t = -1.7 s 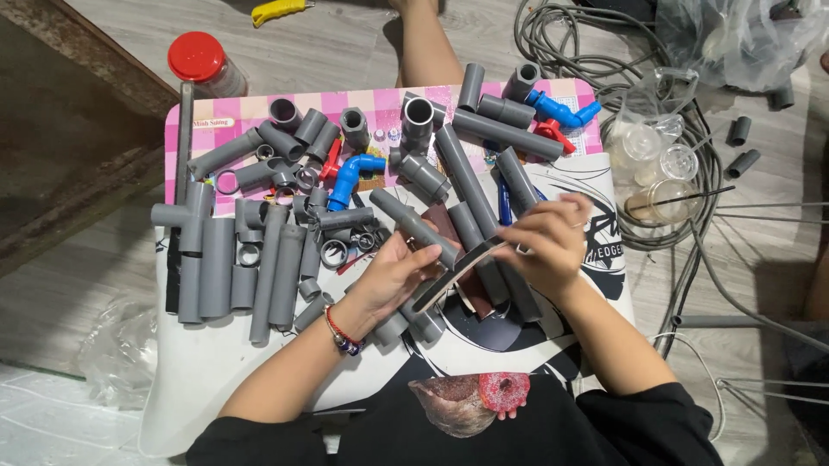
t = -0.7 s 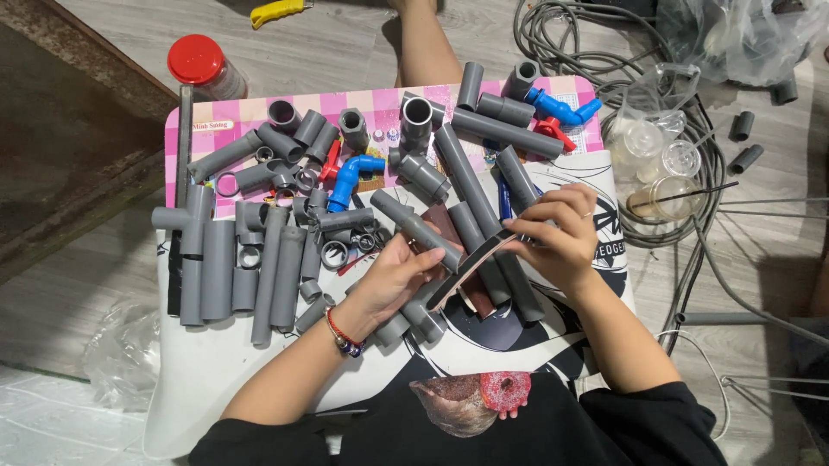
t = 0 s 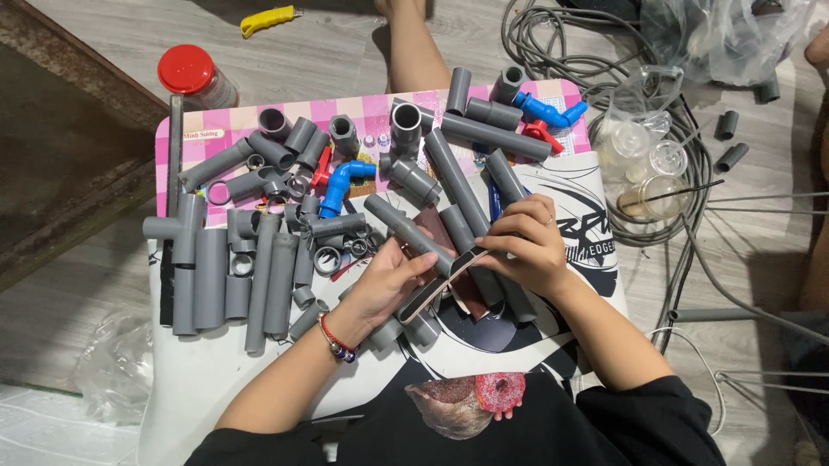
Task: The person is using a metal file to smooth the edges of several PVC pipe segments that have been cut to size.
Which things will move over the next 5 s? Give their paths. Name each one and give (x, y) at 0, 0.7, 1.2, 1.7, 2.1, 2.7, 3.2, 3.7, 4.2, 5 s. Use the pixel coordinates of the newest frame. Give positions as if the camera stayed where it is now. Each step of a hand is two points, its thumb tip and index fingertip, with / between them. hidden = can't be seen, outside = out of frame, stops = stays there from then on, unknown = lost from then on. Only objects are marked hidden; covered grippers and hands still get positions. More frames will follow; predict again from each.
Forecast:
flat dark file: (439, 285) (438, 285) (438, 286) (437, 286) (438, 286) (437, 287) (436, 286) (422, 290) (459, 265) (455, 273)
right hand: (467, 254)/(475, 241) (466, 256)/(474, 243) (466, 257)/(474, 244) (466, 257)/(473, 245) (465, 258)/(473, 245) (464, 258)/(472, 245) (464, 258)/(471, 247) (450, 266)/(459, 253) (481, 239)/(493, 223) (482, 241)/(491, 228)

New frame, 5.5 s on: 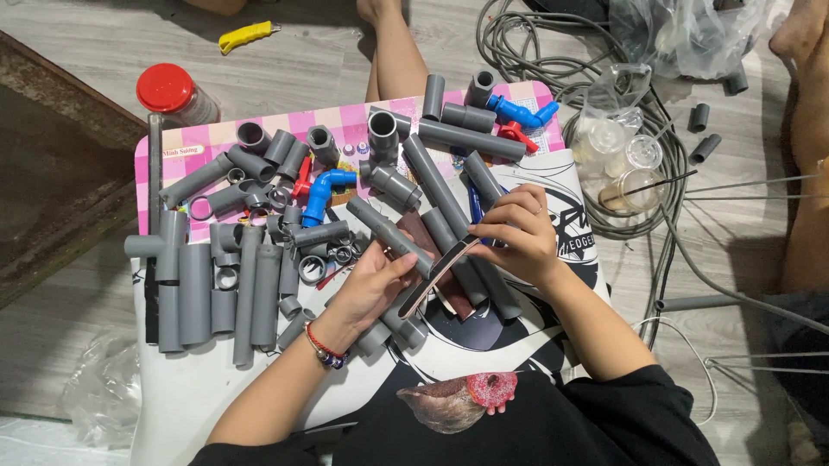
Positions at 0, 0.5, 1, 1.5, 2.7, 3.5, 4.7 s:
flat dark file: (435, 276) (435, 276) (432, 277) (431, 274) (429, 271) (425, 273) (442, 253)
right hand: (459, 244)/(467, 230) (458, 245)/(466, 230) (456, 245)/(464, 231) (453, 243)/(462, 230) (450, 241)/(459, 224) (449, 237)/(450, 236) (474, 218)/(472, 210)

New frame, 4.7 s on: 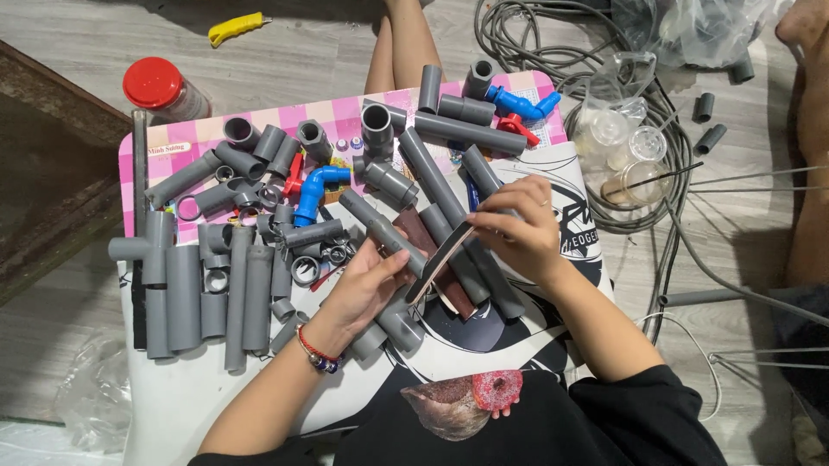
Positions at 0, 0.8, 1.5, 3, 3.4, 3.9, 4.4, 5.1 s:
flat dark file: (438, 260) (428, 268) (436, 261) (440, 264) (441, 266) (623, 253) (600, 277) (680, 234)
left hand: (403, 252)/(402, 236) (401, 252)/(399, 237) (402, 252)/(402, 235) (401, 255)/(402, 240) (403, 252)/(402, 236) (389, 249)/(391, 230) (383, 252)/(386, 236) (389, 257)/(391, 236)
right hand: (470, 223)/(468, 215) (456, 231)/(454, 221) (463, 223)/(464, 214) (466, 228)/(468, 225) (469, 228)/(468, 225) (620, 274)/(622, 270) (601, 294)/(604, 298) (688, 254)/(695, 249)

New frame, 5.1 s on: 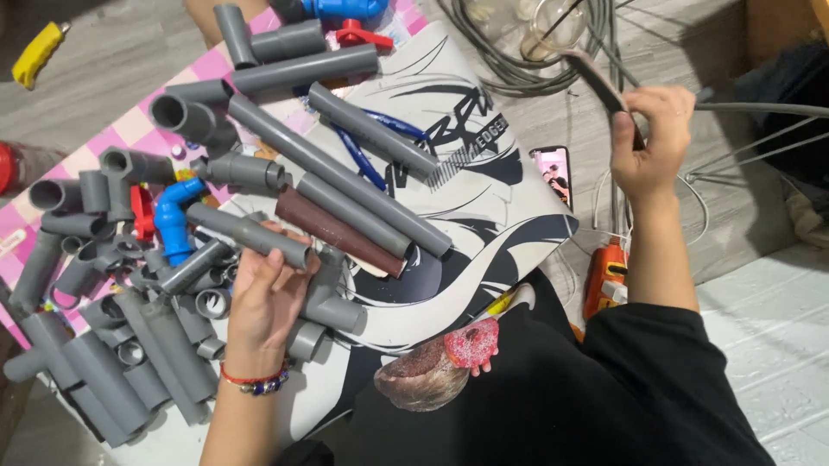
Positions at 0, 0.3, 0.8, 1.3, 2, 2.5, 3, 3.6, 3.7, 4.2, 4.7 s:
grey PVC pipe segment: (249, 236) (252, 243) (246, 257) (235, 255) (229, 257) (231, 254) (247, 248) (242, 254) stops
flat dark file: (602, 91) (382, 370) (289, 321) (297, 266) (299, 235) (284, 300) (609, 117) (571, 166) (532, 174) stops
smartphone: (553, 176) (553, 176) (553, 176) (553, 176) (553, 176) (553, 176) (553, 176) (553, 176) (564, 182) (588, 178) (564, 178)
left hand: (277, 256)/(277, 227) (294, 264)/(283, 232) (283, 258)/(274, 240) (261, 254)/(258, 235) (258, 253)/(255, 233) (262, 255)/(260, 234) (277, 250)/(272, 231) (262, 259)/(260, 239) stops
right hand: (617, 111)/(623, 102) (444, 304)/(426, 290) (309, 257)/(308, 271) (309, 214)/(302, 203) (306, 188)/(305, 174) (303, 249)/(304, 248) (601, 157)/(600, 157) (573, 186)/(561, 196) (559, 188)/(552, 196) (534, 202)/(549, 189) (536, 205)/(544, 190)

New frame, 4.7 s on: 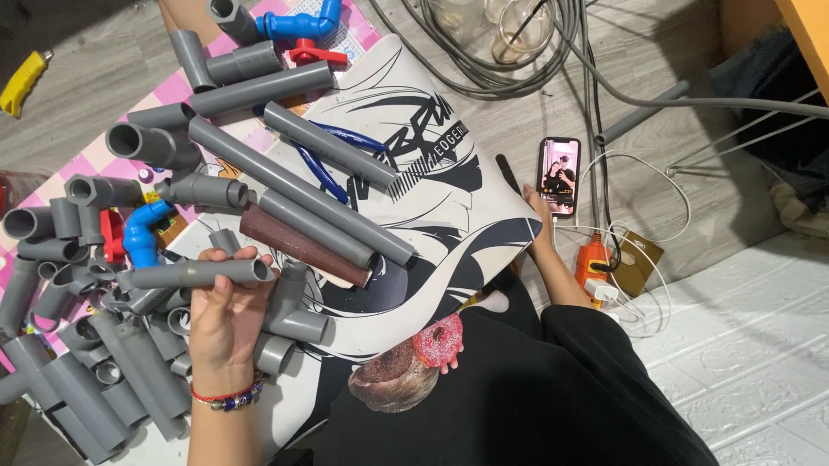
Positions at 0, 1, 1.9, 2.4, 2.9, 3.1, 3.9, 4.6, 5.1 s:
flat dark file: (510, 179) (562, 121) (285, 339) (255, 336) (246, 284) (246, 316) (253, 162) (259, 311) (267, 247)
left hand: (220, 278)/(218, 255) (222, 276)/(221, 255) (232, 268)/(232, 250) (220, 276)/(230, 255) (219, 269)/(220, 249) (223, 274)/(220, 258) (211, 271)/(213, 251) (234, 277)/(231, 254) (244, 275)/(242, 254)
right hand: (514, 206)/(522, 190) (580, 139)/(578, 141) (291, 286)/(294, 277) (260, 302)/(264, 273) (252, 261)/(264, 230) (258, 284)/(270, 258) (284, 151)/(301, 156) (265, 280)/(286, 258) (274, 230)/(275, 204)

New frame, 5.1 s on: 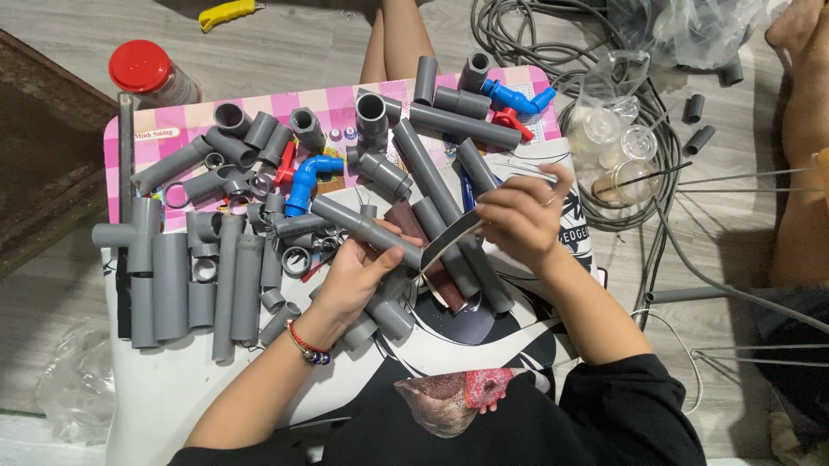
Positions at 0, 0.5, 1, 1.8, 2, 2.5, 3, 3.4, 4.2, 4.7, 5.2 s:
flat dark file: (451, 237) (429, 266) (411, 280) (414, 271) (411, 274) (403, 282) (411, 273) (409, 280) stops
right hand: (471, 227)/(471, 208) (454, 247)/(454, 228) (436, 258)/(445, 244) (439, 250)/(443, 234) (434, 255)/(441, 236) (429, 259)/(436, 243) (429, 250)/(443, 234) (429, 255)/(438, 240) stops

